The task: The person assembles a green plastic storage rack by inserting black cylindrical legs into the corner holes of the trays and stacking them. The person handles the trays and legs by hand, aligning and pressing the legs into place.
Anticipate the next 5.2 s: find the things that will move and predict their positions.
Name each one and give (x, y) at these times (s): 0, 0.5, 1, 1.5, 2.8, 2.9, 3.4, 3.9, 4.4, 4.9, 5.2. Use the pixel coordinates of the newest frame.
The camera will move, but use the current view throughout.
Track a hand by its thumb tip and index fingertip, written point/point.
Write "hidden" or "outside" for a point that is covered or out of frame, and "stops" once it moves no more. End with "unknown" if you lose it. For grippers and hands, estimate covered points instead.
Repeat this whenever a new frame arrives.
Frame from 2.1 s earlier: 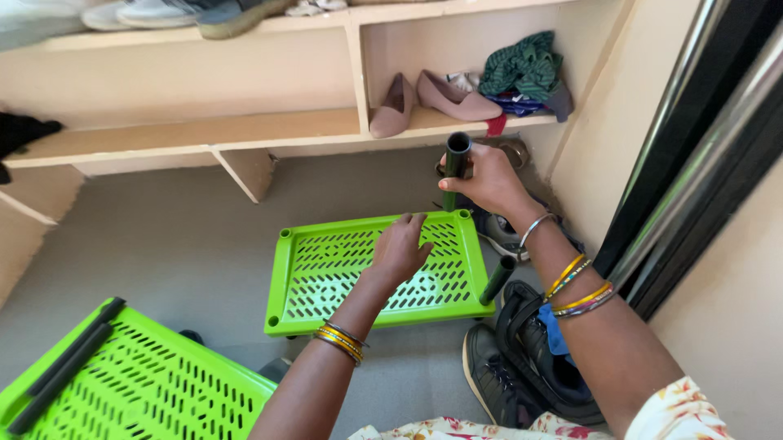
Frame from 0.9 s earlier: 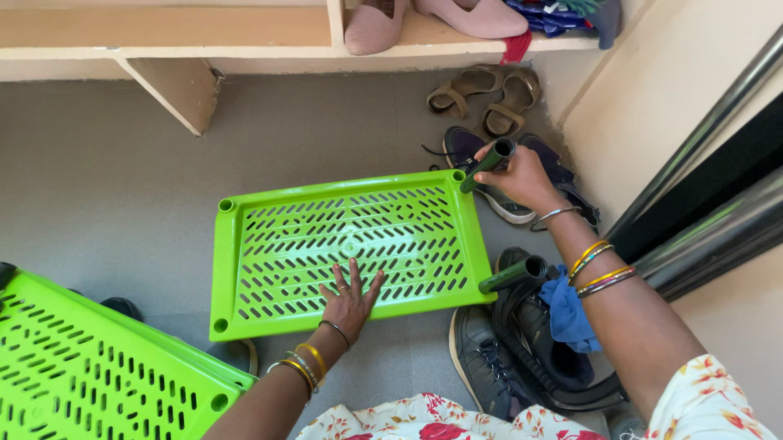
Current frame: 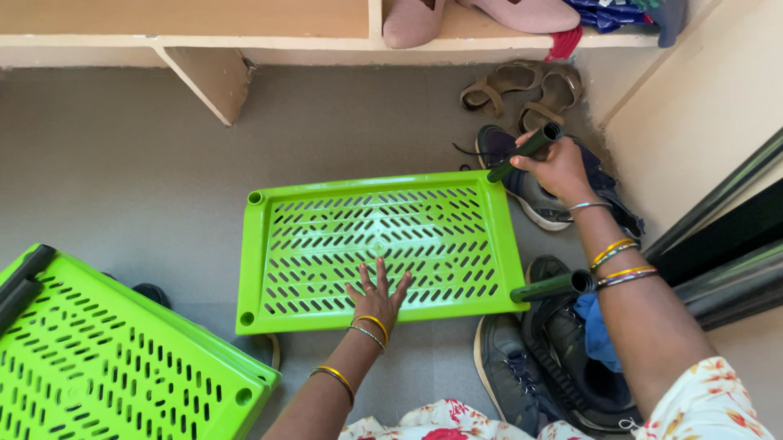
black cylindrical leg: (524, 153) (520, 146) (514, 147) (513, 142) (508, 123) (510, 123) (506, 127) stops
left hand: (385, 298)/(407, 267) (385, 301)/(407, 265) (383, 306)/(406, 267) (444, 243)/(434, 213) (531, 107)/(522, 94) (531, 99)/(524, 94) (524, 116)/(526, 104) (546, 125)/(537, 82) (546, 91)/(524, 106) (544, 94)/(525, 112) (557, 88)/(530, 99)
right hand: (516, 161)/(521, 144) (506, 150)/(520, 117) (500, 121)/(508, 129) (503, 113)/(515, 123) (490, 205)/(500, 167) (491, 200)/(500, 164) (496, 139)/(497, 127) (490, 144)/(491, 135) (484, 162)/(488, 142) (486, 193)/(494, 162) (491, 166)/(499, 148)

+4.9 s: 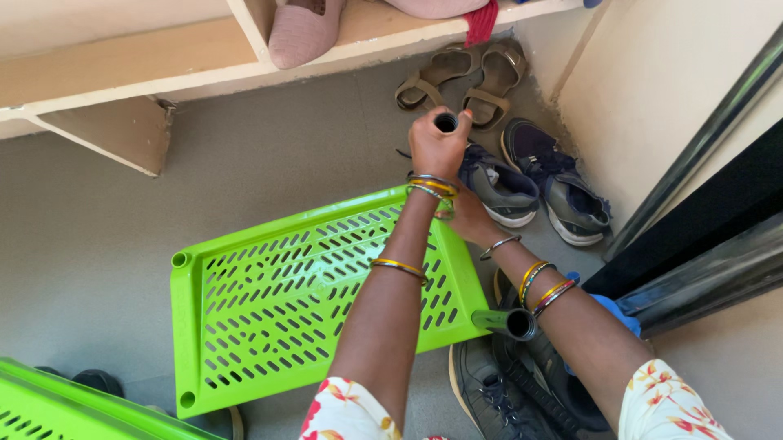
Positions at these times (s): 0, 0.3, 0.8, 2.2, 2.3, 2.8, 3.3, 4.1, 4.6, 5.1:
black cylindrical leg: (442, 153) (442, 151) (446, 152) (442, 158) (443, 158) (444, 155) (443, 177) stops
left hand: (468, 110)/(453, 132) (477, 106)/(452, 121) (475, 102)/(455, 126) (467, 109)/(454, 130) (469, 110)/(454, 130) (482, 115)/(455, 126) (150, 236)/(256, 232) unknown
right hand: (437, 216)/(439, 182) (434, 190)/(439, 169) (434, 172)/(433, 153) (429, 166)/(431, 149) (433, 161)/(431, 149) (431, 153)/(428, 137) (364, 416)/(282, 387) unknown

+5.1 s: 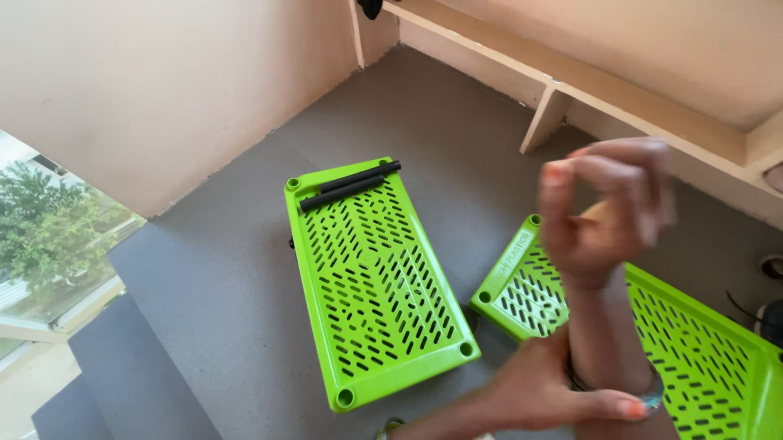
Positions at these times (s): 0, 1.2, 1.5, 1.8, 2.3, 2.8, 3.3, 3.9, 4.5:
black cylindrical leg: (343, 193) (347, 207) (366, 230) (481, 265) (573, 286) (533, 276) (523, 277) (519, 283) (524, 286)
left hand: (613, 411)/(603, 344) (327, 227)/(324, 214) (375, 235)/(361, 220) (500, 278)/(486, 249) (608, 304)/(590, 278) (551, 285)/(543, 263) (541, 285)/(539, 258) (542, 283)/(530, 259) (541, 283)/(532, 262)
right hand: (562, 154)/(576, 165) (361, 231)/(352, 197) (380, 240)/(370, 211) (476, 285)/(470, 261) (557, 294)/(564, 267) (527, 281)/(530, 264) (517, 284)/(521, 263) (519, 293)/(520, 265) (525, 284)/(529, 249)

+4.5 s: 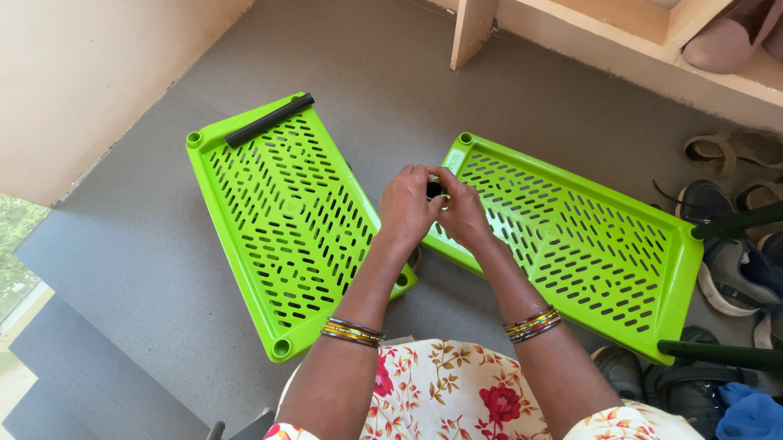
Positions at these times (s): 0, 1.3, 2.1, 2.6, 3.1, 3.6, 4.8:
left hand: (441, 200)/(428, 181) (455, 197)/(435, 182) (441, 202)/(442, 180) (435, 197)/(427, 182) (416, 185)/(414, 168) (434, 207)/(436, 174) (461, 170)/(451, 190)
right hand: (428, 204)/(425, 169) (727, 439)/(754, 379) (568, 286)/(565, 219) (426, 208)/(426, 181) (411, 196)/(423, 194) (410, 224)/(417, 199) (445, 257)/(437, 226)

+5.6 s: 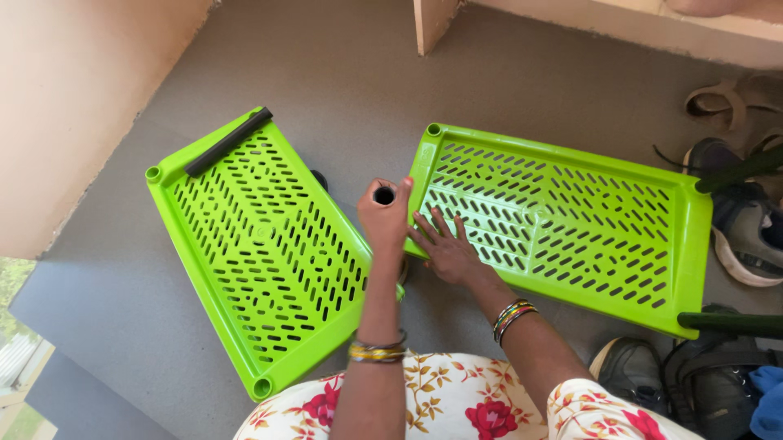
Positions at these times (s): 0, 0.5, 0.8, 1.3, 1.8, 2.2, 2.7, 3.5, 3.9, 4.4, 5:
green perforated plastic tray: (541, 219) (539, 216) (541, 219) (541, 218) (538, 214) (539, 217) (540, 220) (541, 214) (542, 214) (527, 205) (527, 205)
left hand: (406, 179)/(394, 190) (407, 174)/(402, 192) (417, 189)/(411, 197) (401, 177)/(396, 191) (389, 178)/(393, 194) (407, 181)/(406, 202) (413, 179)/(405, 200) (418, 172)/(408, 198) (402, 162)/(407, 191) (357, 173)/(387, 173) (383, 200)/(386, 177)
right hand: (426, 266)/(407, 227) (426, 264)/(410, 228) (425, 266)/(406, 227) (425, 265)/(405, 226) (425, 264)/(408, 229) (423, 268)/(404, 227) (424, 265)/(406, 226) (425, 264)/(410, 228) (418, 270)/(412, 223) (377, 221)/(377, 164) (415, 233)/(419, 187)

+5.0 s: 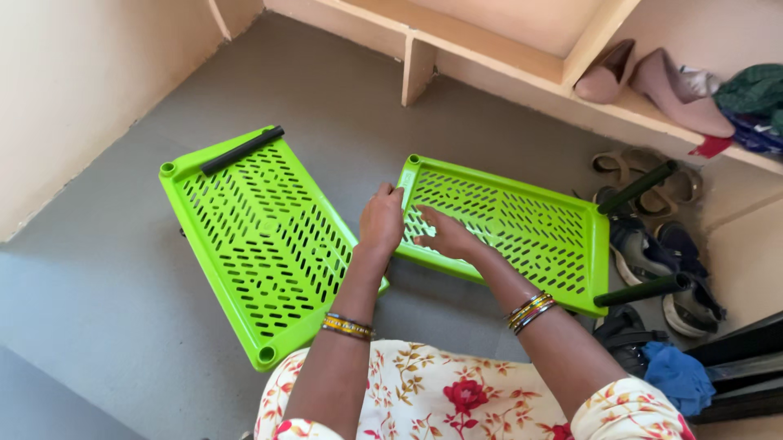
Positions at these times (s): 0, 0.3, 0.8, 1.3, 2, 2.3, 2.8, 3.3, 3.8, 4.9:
black cylindrical leg: (391, 225) (399, 223) (390, 222) (390, 222) (390, 222) (390, 222) (390, 222) (399, 234) (401, 221) (421, 236)
black cylindrical leg: (242, 150) (242, 150) (242, 150) (242, 150) (269, 166) (274, 175) (470, 147) (552, 216) (519, 196) (453, 155)
left hand: (398, 209)/(402, 192) (405, 197)/(403, 200) (268, 159)/(276, 160) (234, 181)/(222, 173) (242, 192)/(235, 183) (263, 194)/(259, 189) (461, 182)/(444, 133) (427, 215)/(406, 185) (405, 216)/(398, 209) (451, 165)/(446, 137)
right hand: (416, 240)/(421, 205) (397, 191)/(402, 166) (302, 166)/(293, 160) (262, 163)/(259, 156) (267, 202)/(251, 180) (270, 198)/(254, 179) (465, 165)/(466, 129) (557, 203)/(571, 182) (514, 197)/(523, 174) (456, 156)/(455, 132)

